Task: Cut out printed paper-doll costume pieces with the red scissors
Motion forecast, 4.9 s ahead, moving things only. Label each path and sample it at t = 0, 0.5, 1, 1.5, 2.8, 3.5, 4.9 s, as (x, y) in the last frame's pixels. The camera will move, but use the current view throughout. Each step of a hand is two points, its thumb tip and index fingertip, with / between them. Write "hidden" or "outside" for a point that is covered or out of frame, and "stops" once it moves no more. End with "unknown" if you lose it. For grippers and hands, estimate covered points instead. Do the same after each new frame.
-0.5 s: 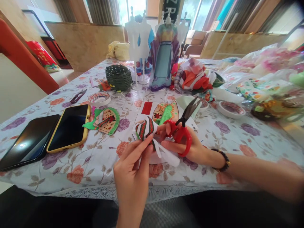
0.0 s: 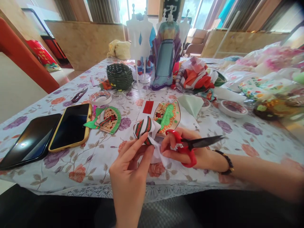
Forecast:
red-handled scissors: (190, 144) (184, 133) (181, 128) (180, 126) (191, 154) (188, 153) (185, 154)
left hand: (152, 146)/(147, 133) (151, 144)/(152, 132) (154, 145)/(161, 135) (158, 147)/(162, 136) (159, 139)/(153, 125) (154, 137)/(145, 125) (156, 139)/(148, 126)
right hand: (163, 155)/(174, 150) (163, 146)/(176, 144) (160, 156)/(172, 143) (161, 147)/(172, 140) (182, 162)/(205, 167) (180, 159)/(207, 163) (177, 161)/(203, 164)

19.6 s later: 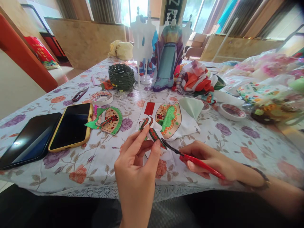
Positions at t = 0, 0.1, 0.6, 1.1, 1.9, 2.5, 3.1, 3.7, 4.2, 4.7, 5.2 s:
white costume sheet with red and green striped print: (151, 130) (152, 130) (155, 131) (156, 132) (156, 132) (155, 132) (154, 132) (154, 132) (157, 132) stops
left hand: (158, 140)/(150, 125) (159, 141)/(151, 127) (163, 143)/(156, 128) (166, 145)/(160, 129) (165, 144)/(158, 129) (164, 144)/(159, 129) (163, 143)/(157, 128) (163, 143)/(157, 127) (165, 144)/(159, 128) stops

